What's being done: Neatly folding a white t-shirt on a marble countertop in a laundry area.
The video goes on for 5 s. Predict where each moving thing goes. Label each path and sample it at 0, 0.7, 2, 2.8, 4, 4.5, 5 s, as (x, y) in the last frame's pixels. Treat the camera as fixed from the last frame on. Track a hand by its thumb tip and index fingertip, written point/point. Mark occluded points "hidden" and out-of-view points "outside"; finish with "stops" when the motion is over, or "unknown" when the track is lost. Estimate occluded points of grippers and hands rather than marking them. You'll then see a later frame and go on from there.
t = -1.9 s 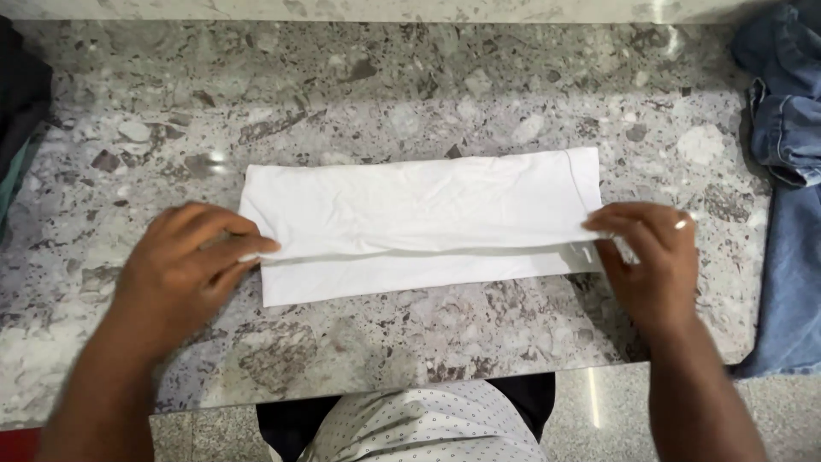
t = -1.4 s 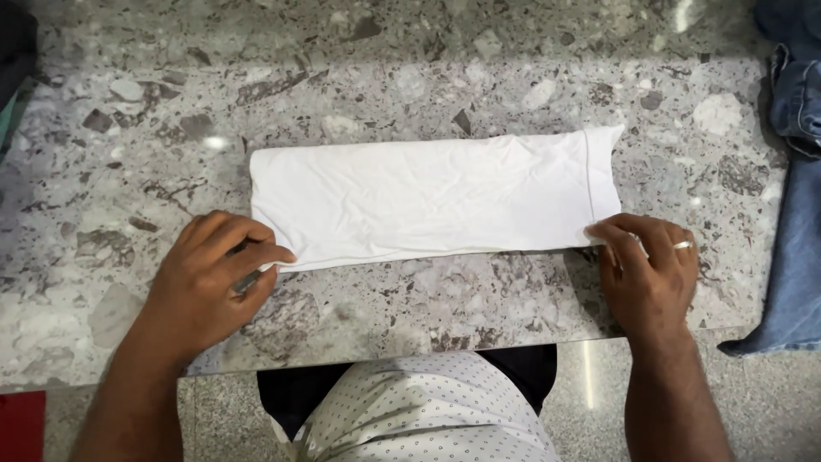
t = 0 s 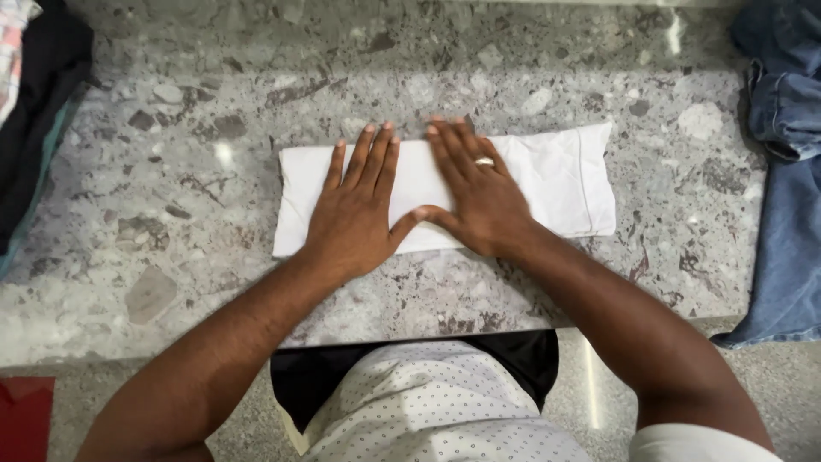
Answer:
white t-shirt: (445, 193) (428, 128) (417, 127) (408, 134) (420, 121) (423, 118) (422, 101)
left hand: (420, 212)/(390, 141) (407, 144)/(356, 56) (378, 140)/(327, 58) (324, 128)/(244, 65) (340, 125)/(284, 54) (280, 83)/(280, 69) (276, 71)/(268, 70)
right hand: (417, 217)/(437, 133) (429, 133)/(458, 57) (436, 123)/(476, 45) (512, 115)/(566, 50) (517, 82)/(552, 28) (582, 65)/(562, 48) (588, 40)/(582, 32)

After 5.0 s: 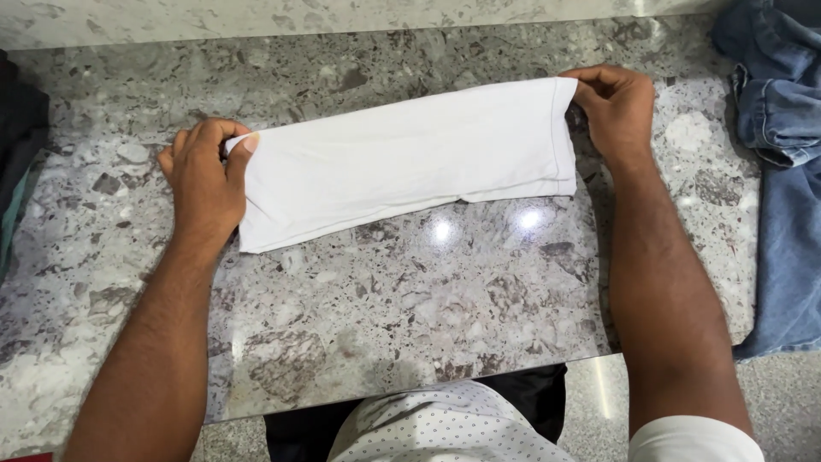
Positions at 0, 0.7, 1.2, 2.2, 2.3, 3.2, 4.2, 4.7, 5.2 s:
white t-shirt: (407, 158) (402, 164) (404, 174) (414, 175) (414, 175) (405, 175) (419, 172) (415, 170) (402, 176)
left hand: (255, 142)/(247, 140) (347, 237)/(343, 197) (338, 253)/(342, 228) (347, 207)/(280, 132) (338, 202)/(268, 133) (327, 195)/(256, 122) (306, 183)/(269, 173) (299, 200)/(272, 161) (269, 182)/(230, 132)
right hand: (570, 85)/(564, 78) (508, 190)/(503, 165) (541, 193)/(530, 190) (466, 158)/(500, 89) (468, 157)/(507, 88) (474, 161)/(498, 92) (452, 107)/(441, 52) (452, 103)/(428, 49) (523, 103)/(465, 36)

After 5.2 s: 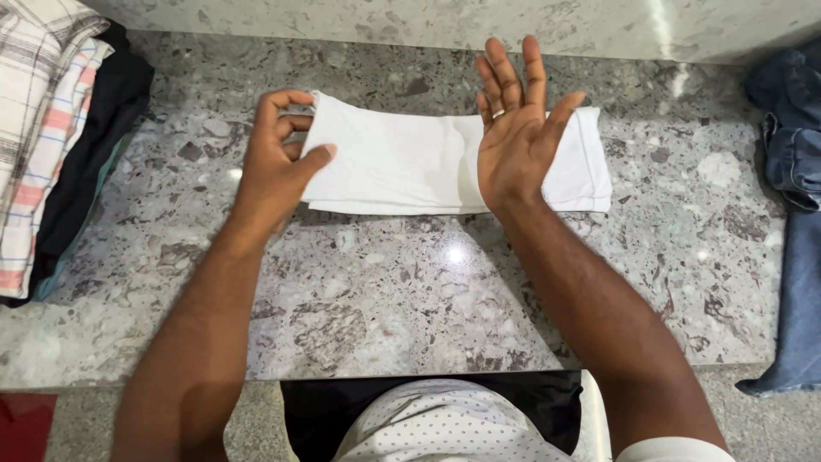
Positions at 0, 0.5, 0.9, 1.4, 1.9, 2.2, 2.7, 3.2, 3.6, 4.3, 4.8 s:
white t-shirt: (455, 162) (455, 167) (498, 164) (534, 146) (523, 147) (503, 155) (466, 184) (466, 195) (450, 184) (445, 187) (440, 185)
left hand: (333, 153)/(308, 102) (363, 145)/(322, 88) (432, 172)/(402, 93) (480, 205)/(469, 150) (464, 197)/(476, 169) (438, 186)/(456, 175) (364, 143)/(376, 126) (424, 135)/(413, 113) (413, 134)/(423, 116) (421, 173)/(428, 144) (407, 197)/(389, 146)
right hand: (579, 106)/(530, 46) (477, 94)/(446, 91) (460, 157)/(467, 110) (586, 143)/(586, 117) (572, 148)/(609, 90) (554, 166)/(578, 105) (516, 176)/(523, 129) (492, 136)/(507, 93) (501, 161)/(509, 113) (483, 225)/(469, 178) (508, 174)/(484, 137)

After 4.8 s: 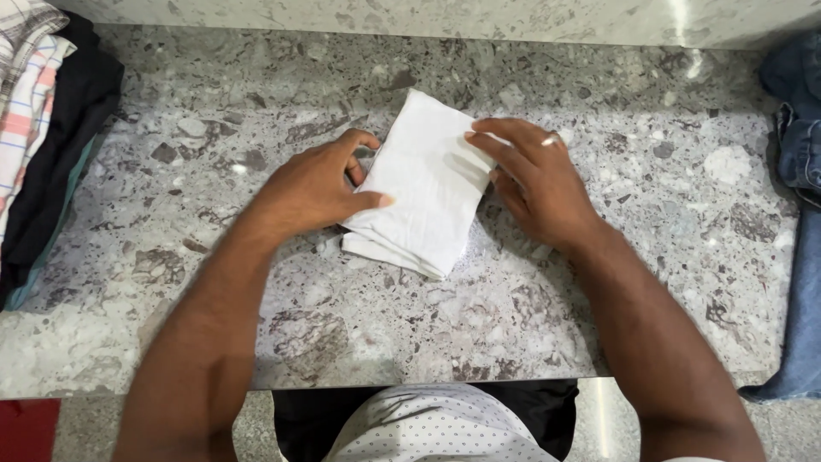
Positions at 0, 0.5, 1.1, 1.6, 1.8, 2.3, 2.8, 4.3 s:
left hand: (389, 201)/(369, 147) (378, 142)/(377, 113) (426, 206)/(393, 141) (426, 208)/(385, 130) (430, 209)/(392, 125) (424, 202)/(409, 143) (399, 179)/(387, 113) (378, 152)/(353, 126)
right hand: (495, 172)/(468, 135) (486, 195)/(480, 158) (417, 192)/(430, 121) (456, 199)/(486, 125) (468, 192)/(502, 116) (416, 208)/(428, 129) (480, 171)/(517, 97) (459, 161)/(461, 141)

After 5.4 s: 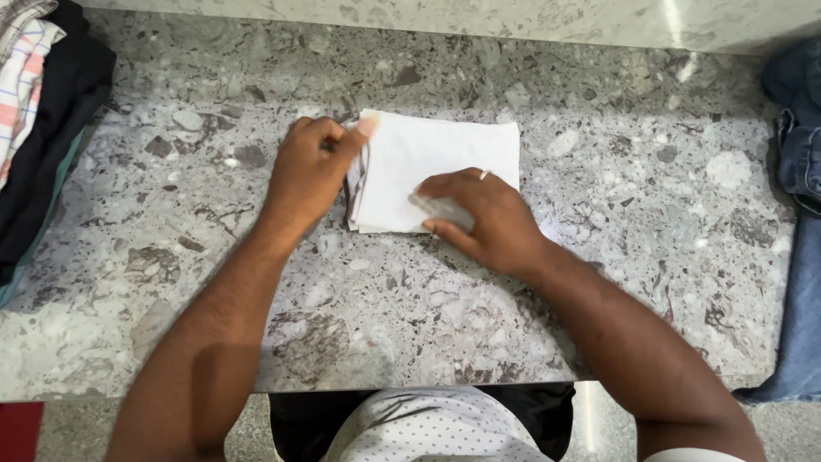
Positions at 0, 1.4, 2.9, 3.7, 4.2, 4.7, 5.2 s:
white t-shirt: (435, 172) (417, 207) (429, 209) (424, 206) (430, 205) (454, 160) (450, 153)
left hand: (359, 124)/(345, 158) (372, 132)/(358, 116) (390, 141)/(377, 113) (450, 250)/(399, 145) (453, 258)/(403, 143) (421, 243)/(380, 120) (423, 169)/(410, 111)
right hand: (426, 225)/(424, 194) (454, 145)/(450, 96) (479, 134)/(488, 126) (446, 206)/(462, 120) (445, 252)/(432, 166) (454, 212)/(481, 128) (423, 210)/(432, 126)

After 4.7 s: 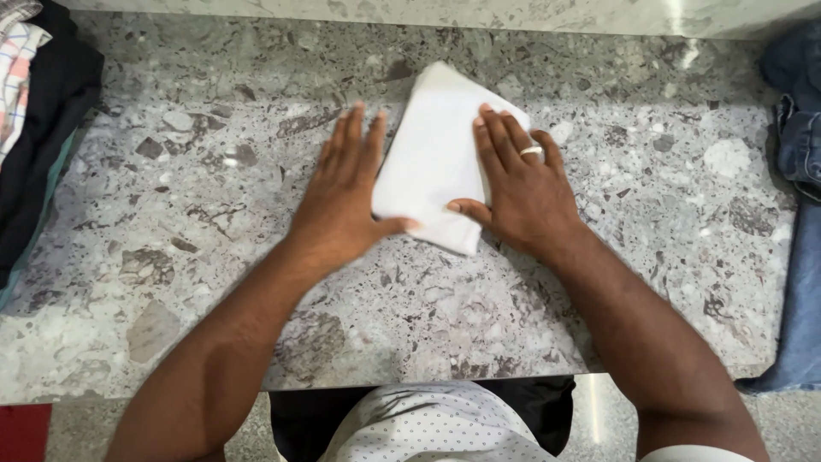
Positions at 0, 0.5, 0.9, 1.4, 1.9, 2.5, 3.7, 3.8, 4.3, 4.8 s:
left hand: (417, 241)/(373, 117) (418, 166)/(403, 107) (436, 196)/(387, 119) (435, 200)/(364, 114) (437, 185)/(414, 98) (447, 187)/(408, 113) (437, 191)/(407, 109) (437, 191)/(404, 108) (413, 190)/(399, 103) (384, 179)/(399, 120)
right hand: (451, 209)/(476, 122) (419, 208)/(426, 122) (422, 200)/(432, 110) (486, 136)/(512, 75) (424, 178)/(445, 92) (470, 143)/(488, 84) (432, 193)/(443, 102) (443, 175)/(468, 90) (486, 172)/(522, 100) (469, 188)/(481, 135)

